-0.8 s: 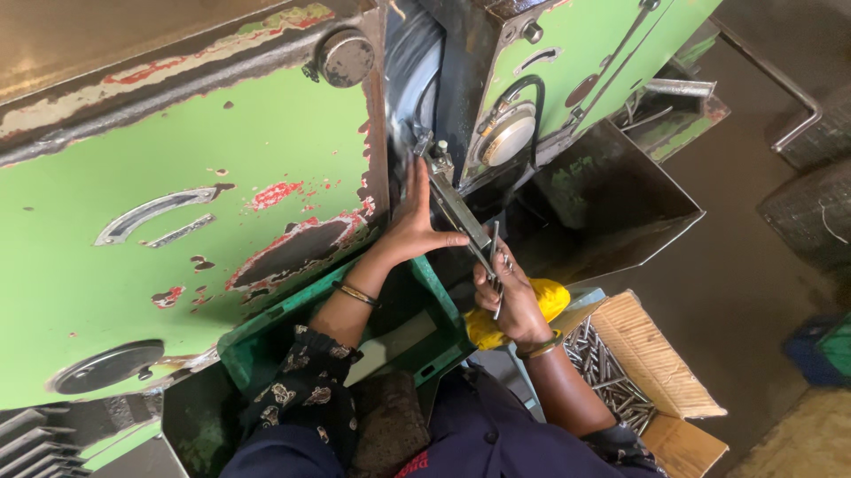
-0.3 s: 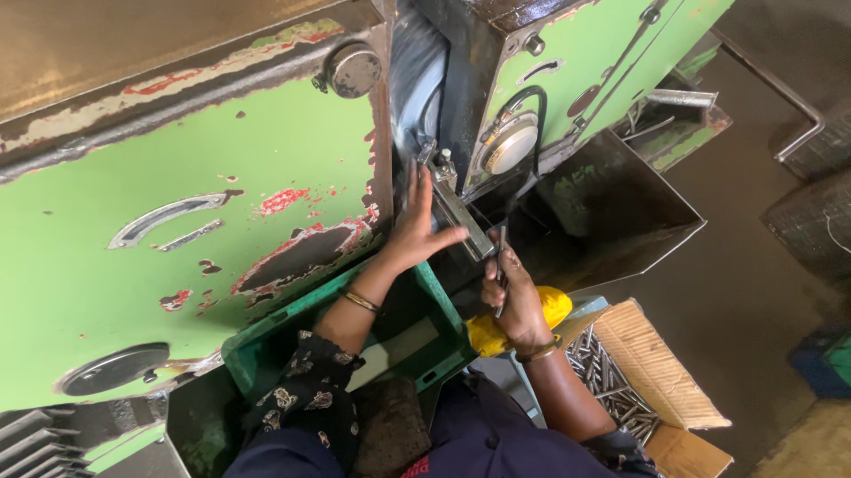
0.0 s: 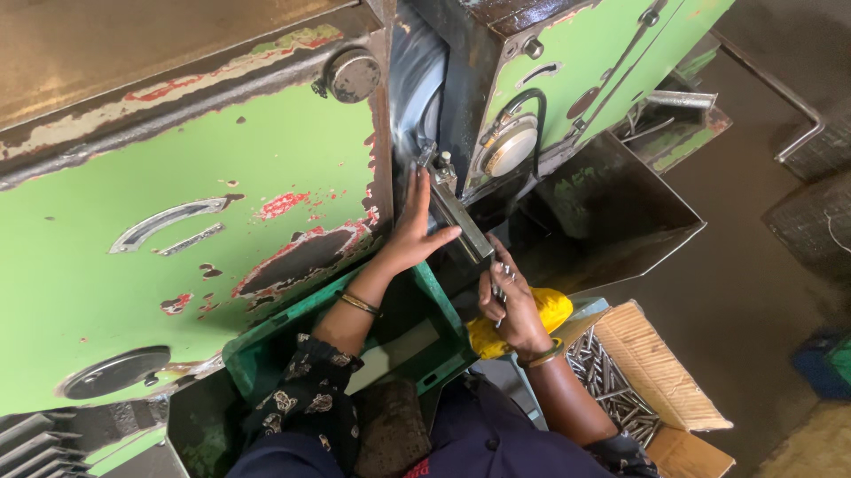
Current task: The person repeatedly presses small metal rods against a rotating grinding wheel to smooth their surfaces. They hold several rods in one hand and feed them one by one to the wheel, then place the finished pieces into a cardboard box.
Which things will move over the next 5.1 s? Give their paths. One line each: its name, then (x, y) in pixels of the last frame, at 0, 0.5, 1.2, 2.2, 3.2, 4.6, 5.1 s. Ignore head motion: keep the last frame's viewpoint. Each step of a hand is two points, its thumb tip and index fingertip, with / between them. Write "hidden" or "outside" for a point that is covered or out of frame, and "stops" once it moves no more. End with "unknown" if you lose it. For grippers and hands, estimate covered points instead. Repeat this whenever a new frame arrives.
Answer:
bunch of small metal rods: (501, 285) (502, 276) (500, 284) (503, 259) (496, 274) stops
left hand: (460, 234)/(420, 167) (449, 215)/(422, 170) (456, 226)/(422, 169) (453, 221)/(423, 170) (462, 238)/(421, 169) (460, 232)/(421, 166) (446, 210)/(420, 167)
right hand: (498, 262)/(487, 236) (507, 256)/(491, 244) (504, 259)/(494, 267) (517, 250)/(510, 241) (507, 257)/(488, 238) (496, 266)/(494, 270) (503, 255)/(501, 250)

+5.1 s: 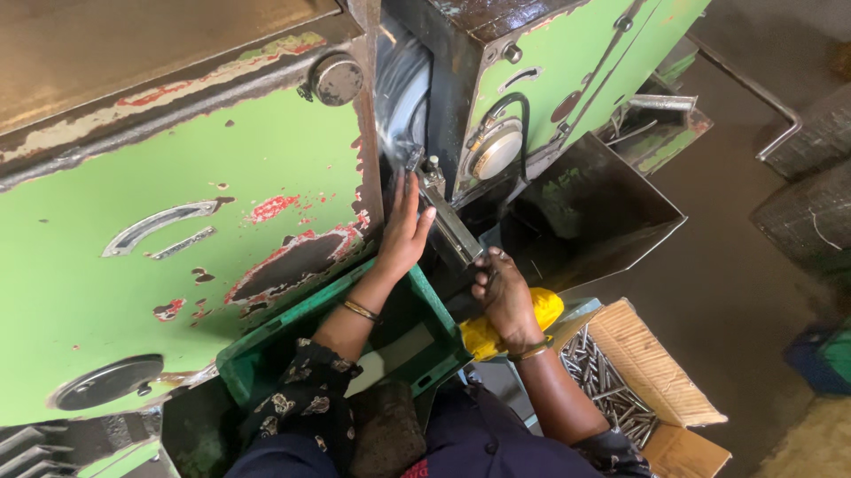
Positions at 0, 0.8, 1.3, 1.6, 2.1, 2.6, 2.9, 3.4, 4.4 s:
bunch of small metal rods: (485, 271) (499, 257) (477, 275) (480, 274) (483, 277) hidden hidden hidden hidden
left hand: (436, 213)/(410, 172) (445, 227)/(411, 173) (448, 228)/(411, 172) (455, 242)/(410, 172) (456, 250)/(410, 175) (446, 229)/(412, 173) (440, 221)/(410, 173) (430, 214)/(409, 172) (412, 188)/(408, 182)
right hand: (494, 256)/(492, 251) (508, 256)/(495, 245) (487, 270)/(480, 240) (493, 261)/(477, 241) (494, 261)/(480, 246) (491, 260)/(480, 245) (491, 261)/(480, 246) (511, 248)/(504, 232) (494, 254)/(485, 245)

